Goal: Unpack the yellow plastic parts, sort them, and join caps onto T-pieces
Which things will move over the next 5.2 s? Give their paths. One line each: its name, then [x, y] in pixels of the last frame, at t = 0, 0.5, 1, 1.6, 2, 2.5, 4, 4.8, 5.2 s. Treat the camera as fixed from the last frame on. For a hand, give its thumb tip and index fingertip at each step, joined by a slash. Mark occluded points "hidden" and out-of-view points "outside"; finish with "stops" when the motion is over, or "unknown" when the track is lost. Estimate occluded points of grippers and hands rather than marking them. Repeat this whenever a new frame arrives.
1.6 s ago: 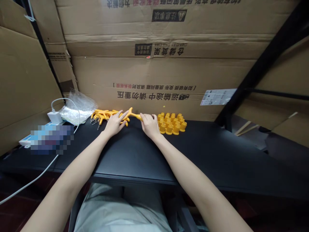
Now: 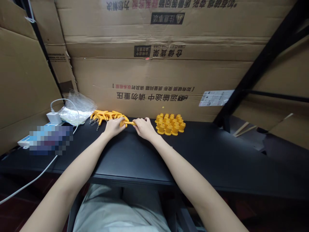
yellow T-shaped handle piece: [125, 122] [125, 122] [125, 123] [112, 118] hidden hidden hidden hidden hidden
yellow flanged plastic cap: [134, 123] [134, 123] [135, 123] [140, 121] [140, 121] [151, 114] hidden hidden hidden
left hand: [124, 125]/[124, 120] [123, 124]/[123, 119] [124, 125]/[124, 120] [111, 119]/[113, 115] [109, 122]/[111, 115] [112, 121]/[110, 115] [107, 124]/[112, 119] [106, 120]/[109, 116] [113, 118]/[115, 116]
right hand: [135, 125]/[133, 123] [134, 125]/[133, 122] [136, 125]/[133, 122] [142, 122]/[139, 120] [142, 122]/[139, 120] [150, 115]/[151, 110] [161, 124]/[161, 123] [153, 125]/[152, 123] [155, 127]/[155, 125]

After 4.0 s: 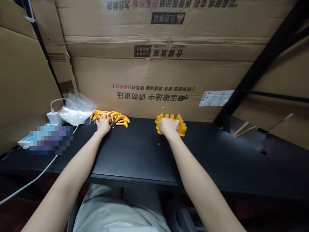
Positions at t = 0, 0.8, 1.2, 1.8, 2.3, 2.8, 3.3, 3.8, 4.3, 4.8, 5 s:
yellow T-shaped handle piece: hidden hidden hidden [119, 124] [124, 125] [127, 124] [124, 122] stops
yellow flanged plastic cap: hidden hidden [153, 129] [154, 129] [138, 125] [135, 126] [136, 124] [136, 125] [136, 124] stops
left hand: [107, 124]/[112, 119] [107, 120]/[109, 116] [113, 118]/[115, 116] [120, 125]/[120, 125] [123, 126]/[124, 126] [123, 125]/[127, 122] [123, 124]/[123, 116] [123, 125]/[123, 120] stops
right hand: [161, 125]/[161, 123] [153, 125]/[152, 123] [155, 127]/[155, 125] [157, 130]/[156, 128] [139, 127]/[137, 125] [136, 127]/[133, 123] [136, 127]/[134, 120] [136, 121]/[138, 126] [139, 118]/[140, 128] [137, 120]/[138, 122] [139, 116]/[140, 125]

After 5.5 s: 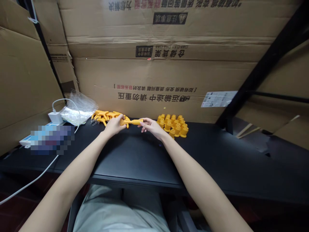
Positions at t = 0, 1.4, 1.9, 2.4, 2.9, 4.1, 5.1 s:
yellow T-shaped handle piece: [126, 122] [126, 121] [126, 121] [145, 117] [152, 119] stops
yellow flanged plastic cap: [137, 122] [137, 122] [137, 121] [150, 121] hidden [157, 124] [157, 124]
yellow flanged plastic cap: [172, 134] [172, 134] [172, 134] [172, 134] [172, 134] hidden [137, 129]
yellow T-shaped handle piece: hidden hidden hidden hidden hidden [127, 125] [121, 135]
left hand: [125, 125]/[125, 120] [125, 125]/[124, 120] [125, 125]/[124, 116] [126, 128]/[128, 123] [128, 130]/[129, 126] [124, 123]/[125, 120] [113, 111]/[116, 106]
right hand: [138, 120]/[139, 121] [139, 120]/[138, 121] [140, 121]/[141, 120] [149, 123]/[149, 119] [155, 125]/[152, 124] unknown

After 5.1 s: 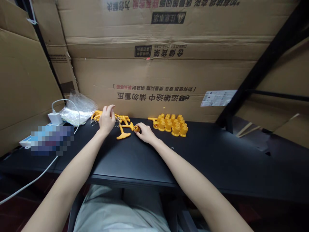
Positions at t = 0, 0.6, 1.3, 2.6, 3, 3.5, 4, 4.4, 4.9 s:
yellow T-shaped handle piece: [113, 116] [112, 115] [105, 115] [123, 121] stops
yellow flanged plastic cap: [137, 129] [125, 133] [127, 127] [134, 124] [135, 123] [134, 122] stops
left hand: [112, 111]/[115, 106] [113, 109]/[115, 105] [106, 114]/[108, 113] [122, 119]/[122, 115] [121, 125]/[124, 120] [120, 124]/[122, 120] [123, 123]/[122, 119] stops
right hand: [136, 131]/[135, 128] [125, 136]/[122, 131] [126, 128]/[126, 128] [133, 126]/[129, 120] [134, 127]/[132, 120] [135, 118]/[137, 125] [135, 122]/[135, 118] stops

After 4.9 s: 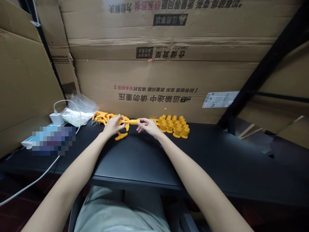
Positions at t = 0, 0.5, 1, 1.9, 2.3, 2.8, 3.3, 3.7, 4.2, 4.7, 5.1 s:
yellow T-shaped handle piece: [124, 121] [124, 122] [124, 121] [125, 122] [127, 121] [146, 116] [151, 119] stops
yellow flanged plastic cap: [135, 122] [134, 122] [135, 121] [136, 122] [137, 122] [149, 122] hidden hidden hidden [154, 125] [154, 125]
left hand: [125, 124]/[123, 121] [125, 124]/[123, 121] [124, 125]/[123, 121] [125, 125]/[124, 120] [127, 127]/[126, 117] [125, 127]/[127, 118] [126, 129]/[129, 123] [126, 129]/[128, 124] [127, 128]/[128, 129] [127, 130]/[126, 132] [126, 138]/[125, 135]
right hand: [136, 123]/[136, 121] [136, 120]/[135, 122] [136, 123]/[135, 120] [137, 117]/[136, 124] [140, 118]/[137, 122] [148, 124]/[147, 119] [149, 128]/[150, 122] [151, 128]/[149, 122] [150, 128]/[148, 123] [163, 123]/[162, 120] [155, 131]/[153, 128]

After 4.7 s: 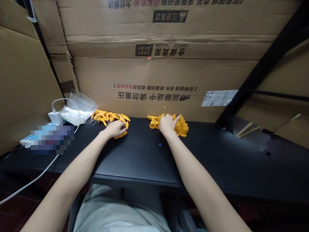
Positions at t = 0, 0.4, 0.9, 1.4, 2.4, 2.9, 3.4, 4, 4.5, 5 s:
yellow T-shaped handle piece: [121, 135] [123, 133] [126, 129] [127, 124] [125, 121] stops
yellow flanged plastic cap: hidden [156, 131] [137, 129] [140, 125] [136, 123] stops
left hand: [126, 128]/[125, 130] [125, 137]/[124, 133] [126, 132]/[125, 133] [127, 116]/[127, 117] [124, 116]/[122, 110] [122, 124]/[123, 119] stops
right hand: [163, 121]/[161, 119] [154, 129]/[152, 126] [134, 132]/[138, 129] [140, 128]/[139, 125] [136, 125]/[132, 119] [136, 127]/[134, 119] [138, 115]/[139, 126] [139, 116]/[140, 123] [137, 121]/[139, 121] [139, 112]/[140, 124]

